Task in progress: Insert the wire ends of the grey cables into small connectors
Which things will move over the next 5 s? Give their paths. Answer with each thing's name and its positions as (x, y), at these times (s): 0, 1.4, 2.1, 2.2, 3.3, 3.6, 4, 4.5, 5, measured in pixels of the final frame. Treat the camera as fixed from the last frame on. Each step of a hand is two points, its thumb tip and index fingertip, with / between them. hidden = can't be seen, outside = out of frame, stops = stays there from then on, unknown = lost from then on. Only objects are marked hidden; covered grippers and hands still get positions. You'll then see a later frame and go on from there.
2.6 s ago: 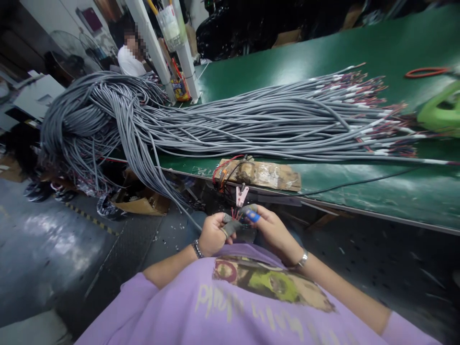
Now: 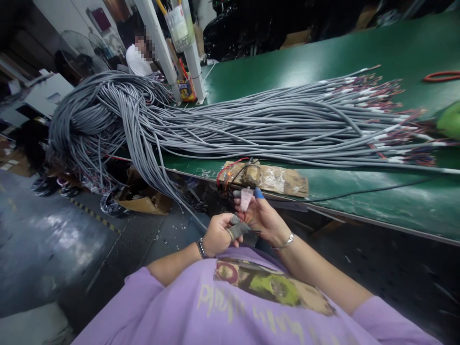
right hand: (251, 187)/(240, 196) (251, 190)/(240, 194) (247, 189)/(240, 194) (247, 189)/(239, 194) (247, 192)/(240, 196) (248, 192)/(241, 196) (250, 190)/(238, 195) (251, 189)/(238, 195) (249, 214)/(241, 217)

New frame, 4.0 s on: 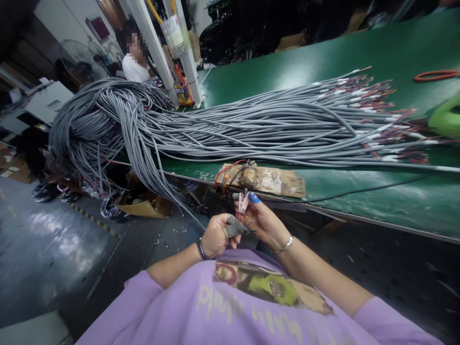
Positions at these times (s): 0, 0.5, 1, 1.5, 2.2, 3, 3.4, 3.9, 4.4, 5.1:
right hand: (247, 192)/(236, 197) (249, 191)/(236, 197) (247, 216)/(240, 219) (243, 221)/(241, 222) (245, 197)/(242, 210) (250, 191)/(235, 200) (247, 195)/(243, 204) (246, 190)/(238, 198) (248, 189)/(239, 198) (252, 193)/(241, 202)

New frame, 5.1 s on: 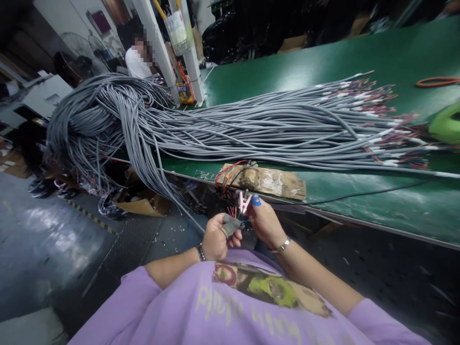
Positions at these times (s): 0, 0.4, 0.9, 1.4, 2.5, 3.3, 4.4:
left hand: (241, 218)/(233, 226) (243, 218)/(234, 226) (240, 223)/(232, 230) (255, 242)/(241, 242) (240, 229)/(235, 239) (233, 221)/(231, 230) (243, 231)/(234, 235)
right hand: (253, 194)/(241, 202) (246, 192)/(240, 197) (256, 199)/(241, 210) (238, 227)/(246, 231) (232, 220)/(234, 225) (231, 218)/(238, 224) (228, 218)/(233, 222)

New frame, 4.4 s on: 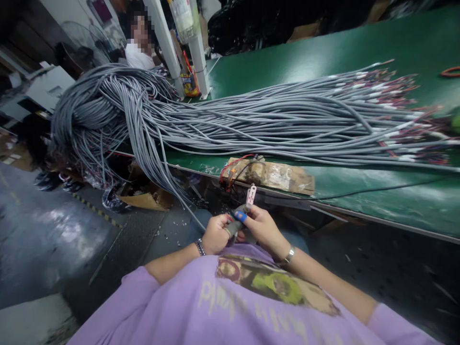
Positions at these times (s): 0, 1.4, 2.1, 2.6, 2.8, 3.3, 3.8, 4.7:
left hand: (249, 225)/(238, 229) (244, 221)/(236, 227) (240, 217)/(234, 225) (243, 221)/(234, 227) (241, 217)/(234, 225) (245, 220)/(236, 227) (249, 216)/(243, 221) (254, 221)/(246, 226)
right hand: (233, 212)/(237, 216) (239, 214)/(239, 214) (239, 213)/(243, 217) (237, 214)/(241, 217) (239, 212)/(244, 217) (244, 206)/(250, 213) (252, 194)/(249, 204) (258, 184)/(244, 195)

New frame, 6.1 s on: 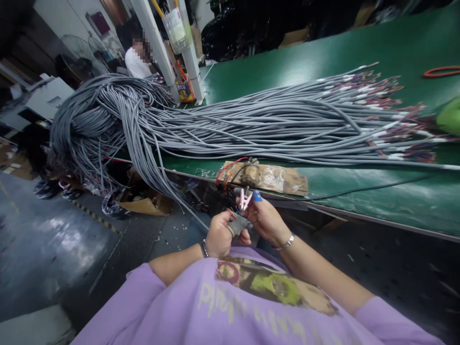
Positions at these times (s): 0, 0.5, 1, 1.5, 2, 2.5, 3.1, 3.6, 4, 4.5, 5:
left hand: (248, 217)/(243, 224) (251, 218)/(243, 224) (244, 216)/(238, 223) (247, 215)/(240, 223) (253, 235)/(241, 236) (250, 226)/(241, 234) (245, 224)/(239, 234) (243, 217)/(241, 227) (247, 214)/(246, 224) stops
right hand: (250, 190)/(239, 196) (252, 186)/(239, 195) (251, 191)/(244, 200) (249, 190)/(240, 194) (240, 223)/(244, 226) (245, 222)/(245, 222) (236, 216)/(242, 221) (250, 190)/(244, 201) (247, 184)/(239, 197) (247, 184)/(239, 197) (253, 184)/(237, 198)

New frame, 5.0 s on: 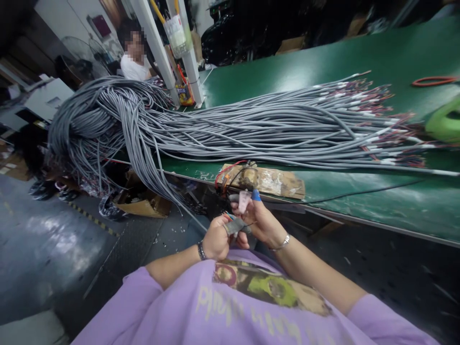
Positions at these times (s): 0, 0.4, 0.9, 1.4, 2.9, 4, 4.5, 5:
left hand: (246, 219)/(243, 228) (241, 217)/(237, 224) (243, 216)/(239, 223) (241, 224)/(235, 228) (237, 217)/(228, 220) (197, 178)/(201, 164) (177, 156)/(182, 146) (176, 155)/(179, 150)
right hand: (251, 186)/(235, 200) (246, 194)/(241, 204) (246, 190)/(239, 197) (257, 194)/(243, 202) (256, 199)/(247, 208) (303, 184)/(304, 187) (302, 182)/(304, 187) unknown

